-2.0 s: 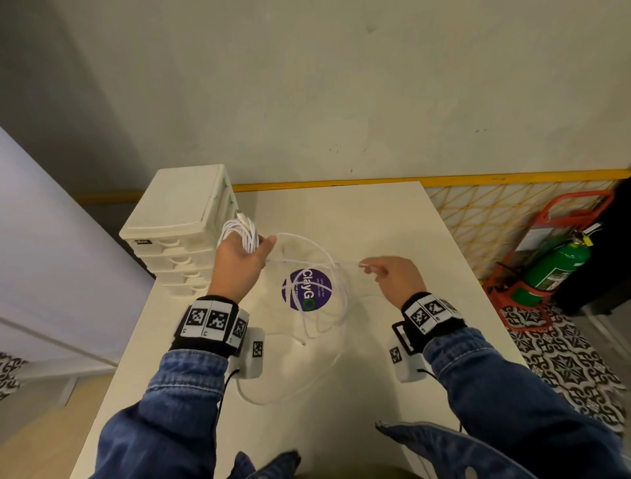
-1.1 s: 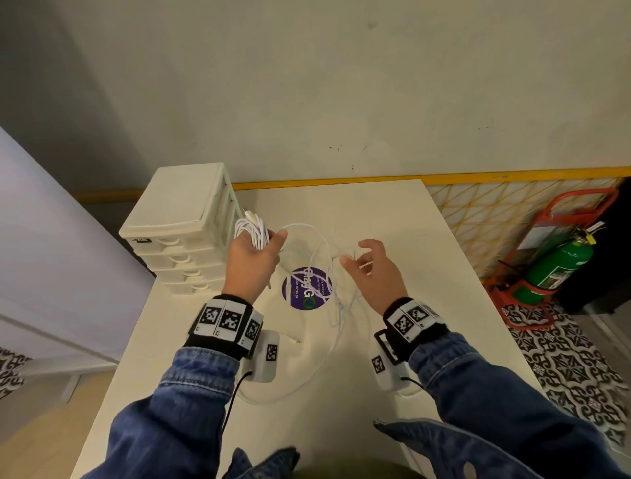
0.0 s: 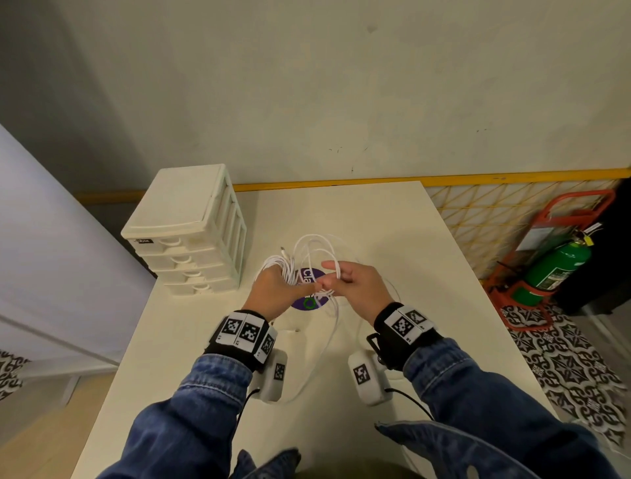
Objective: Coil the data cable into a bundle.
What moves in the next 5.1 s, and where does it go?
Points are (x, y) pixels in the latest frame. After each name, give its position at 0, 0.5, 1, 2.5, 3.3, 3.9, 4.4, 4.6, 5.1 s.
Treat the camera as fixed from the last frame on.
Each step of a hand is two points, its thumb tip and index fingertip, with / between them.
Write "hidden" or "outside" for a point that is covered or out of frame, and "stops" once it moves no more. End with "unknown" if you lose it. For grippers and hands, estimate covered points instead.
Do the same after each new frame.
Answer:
white data cable: (288, 269) (268, 258) (269, 257) (283, 268) (268, 268) (264, 261) (267, 261) (256, 261) (268, 261)
left hand: (323, 283)/(294, 286) (289, 261)/(275, 270) (290, 259)/(280, 277) (297, 280)/(287, 287) (286, 275)/(268, 285) (282, 263)/(279, 276) (286, 261)/(278, 273) (277, 264)/(265, 274) (290, 263)/(277, 276)
right hand: (325, 280)/(321, 266) (340, 274)/(346, 261) (332, 254)/(317, 272) (340, 254)/(325, 256) (398, 254)/(393, 253) (395, 286)/(417, 275) (326, 293)/(320, 285) (361, 300)/(349, 276) (308, 285)/(324, 273)

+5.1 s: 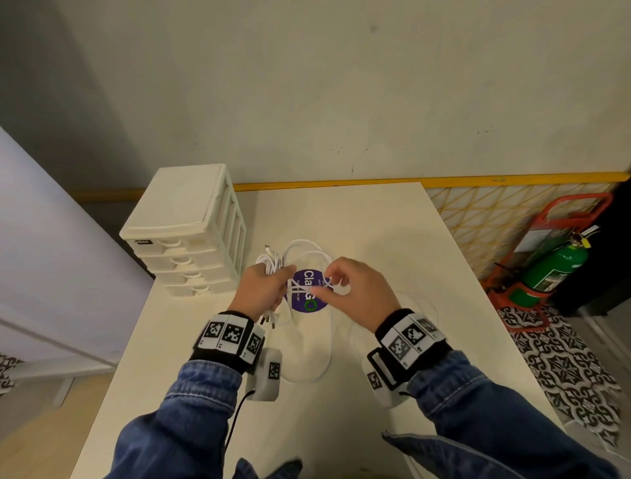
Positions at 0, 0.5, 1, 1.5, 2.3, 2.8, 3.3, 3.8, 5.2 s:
white data cable: (271, 264) (267, 263) (246, 265) (268, 264) (291, 271) (274, 259) (295, 271) (301, 267) (278, 259)
left hand: (293, 266)/(280, 278) (288, 267)/(283, 276) (270, 270)/(262, 278) (289, 268)/(283, 281) (316, 284)/(291, 291) (301, 260)/(283, 275) (316, 279)/(297, 292) (330, 276)/(322, 282) (306, 259)/(291, 273)
right hand: (312, 288)/(328, 276) (319, 295)/(328, 290) (403, 258)/(397, 255) (402, 266)/(391, 244) (366, 244)/(384, 224) (342, 275)/(342, 266) (337, 273)/(329, 272) (319, 293)/(313, 300) (332, 310)/(331, 320)

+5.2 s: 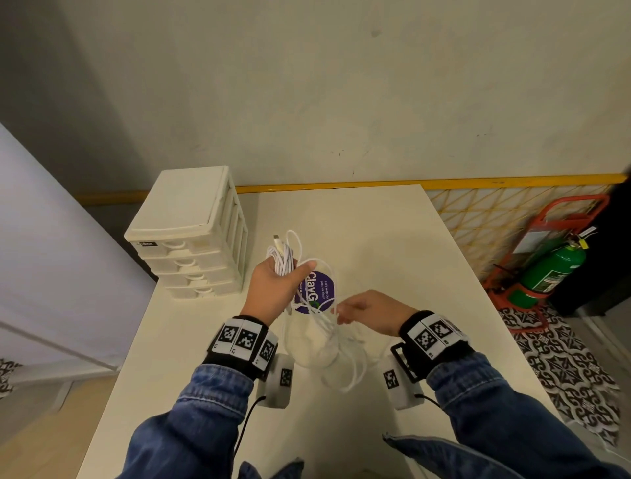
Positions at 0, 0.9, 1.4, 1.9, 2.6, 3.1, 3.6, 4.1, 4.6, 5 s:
white data cable: (284, 260) (287, 275) (284, 275) (230, 274) (277, 272) (235, 283) (212, 275) (252, 276) (269, 281) (306, 276)
left hand: (312, 260)/(297, 274) (312, 280)/(299, 292) (302, 271)/(292, 301) (258, 278)/(234, 292) (298, 277)/(282, 292) (256, 287)/(246, 300) (233, 273)/(230, 290) (274, 281)/(269, 294) (295, 284)/(272, 300) (327, 281)/(308, 300)
right hand: (337, 310)/(336, 321) (377, 263)/(372, 257) (370, 271)/(367, 261) (413, 270)/(392, 254) (371, 292)/(375, 296) (397, 261)/(396, 269) (434, 289)/(439, 286) (365, 278)/(342, 252) (337, 281)/(331, 280) (334, 274)/(326, 266)

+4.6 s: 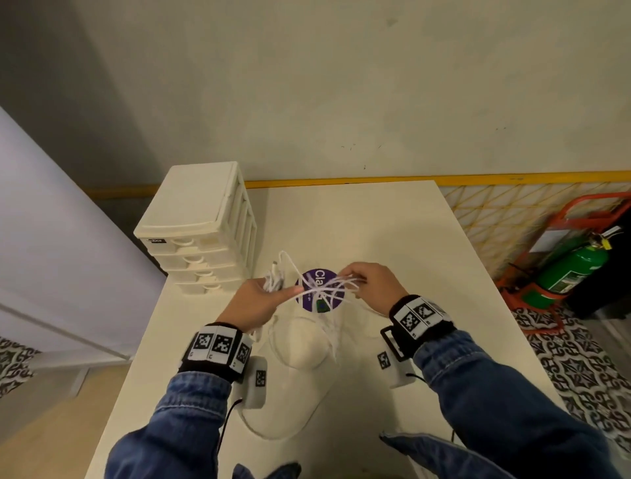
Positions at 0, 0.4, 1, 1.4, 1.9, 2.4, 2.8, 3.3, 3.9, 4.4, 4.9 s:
white data cable: (275, 281) (313, 277) (268, 266) (244, 267) (253, 275) (288, 265) (239, 269) (237, 268) (267, 257) (291, 256) (238, 257)
left hand: (302, 286)/(278, 302) (334, 283)/(314, 303) (288, 268)/(287, 285) (263, 271)/(254, 283) (282, 268)/(265, 290) (309, 265)/(299, 275) (259, 263)/(253, 284) (257, 260)/(252, 281) (288, 254)/(285, 271) (310, 256)/(306, 271) (261, 250)/(253, 272)
right hand: (344, 282)/(338, 280) (341, 276)/(333, 267) (379, 254)/(372, 245) (409, 254)/(408, 236) (397, 272)/(383, 237) (377, 255)/(363, 233) (406, 266)/(406, 236) (418, 254)/(441, 244) (354, 292)/(345, 293) (319, 322)/(318, 326) (364, 267)/(364, 272)

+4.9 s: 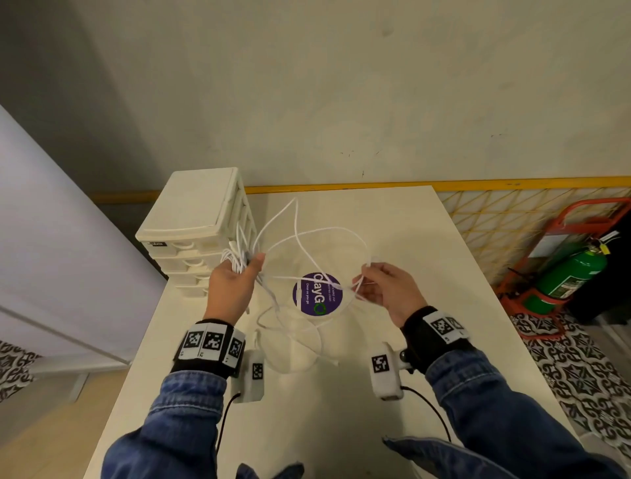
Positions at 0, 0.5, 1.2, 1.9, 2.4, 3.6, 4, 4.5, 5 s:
white data cable: (238, 259) (240, 262) (263, 258) (292, 257) (276, 257) (319, 248) (312, 224) (325, 294) (296, 227)
left hand: (260, 253)/(252, 273) (262, 255)/(255, 275) (290, 259)/(274, 279) (319, 256)/(304, 277) (309, 267)/(288, 273) (328, 238)/(318, 272) (300, 197)/(319, 221) (342, 301)/(326, 319) (265, 187)/(289, 199)
right hand: (361, 269)/(361, 274) (396, 258)/(392, 255) (366, 266)/(360, 267) (323, 294)/(320, 290) (345, 298)/(350, 282) (351, 275)/(347, 287) (349, 275)/(352, 273) (379, 227)/(375, 221) (323, 293)/(325, 296)

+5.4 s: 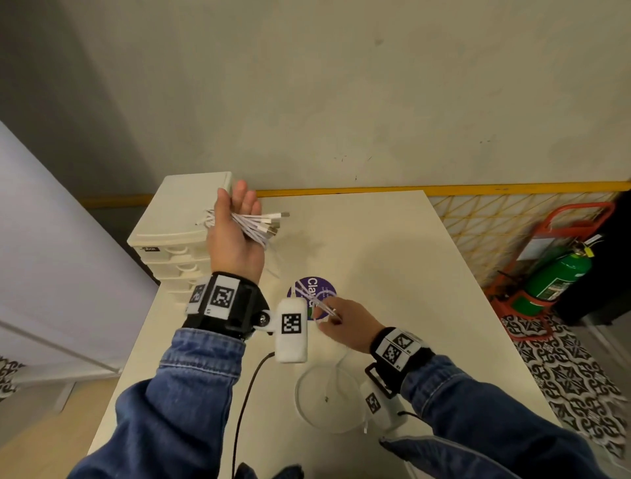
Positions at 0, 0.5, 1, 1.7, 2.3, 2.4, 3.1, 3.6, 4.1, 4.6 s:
white data cable: (251, 226) (305, 262) (313, 251) (232, 231) (187, 232) (201, 234) (261, 250) (196, 252) (173, 256) (184, 254)
left hand: (224, 192)/(238, 186) (328, 265)/(307, 295) (334, 259)/(315, 283) (255, 225)/(248, 244) (213, 218)/(216, 232) (225, 222)/(225, 235) (291, 253)/(274, 263) (226, 243)/(221, 255) (200, 243)/(192, 256) (210, 238)/(205, 250)
right hand: (321, 323)/(317, 322) (340, 272)/(330, 269) (363, 274)/(360, 249) (379, 293)/(376, 283) (404, 276)/(404, 262) (406, 274)/(404, 265) (380, 245)/(370, 237) (408, 262)/(400, 258) (388, 316)/(375, 301) (386, 346)/(367, 318)

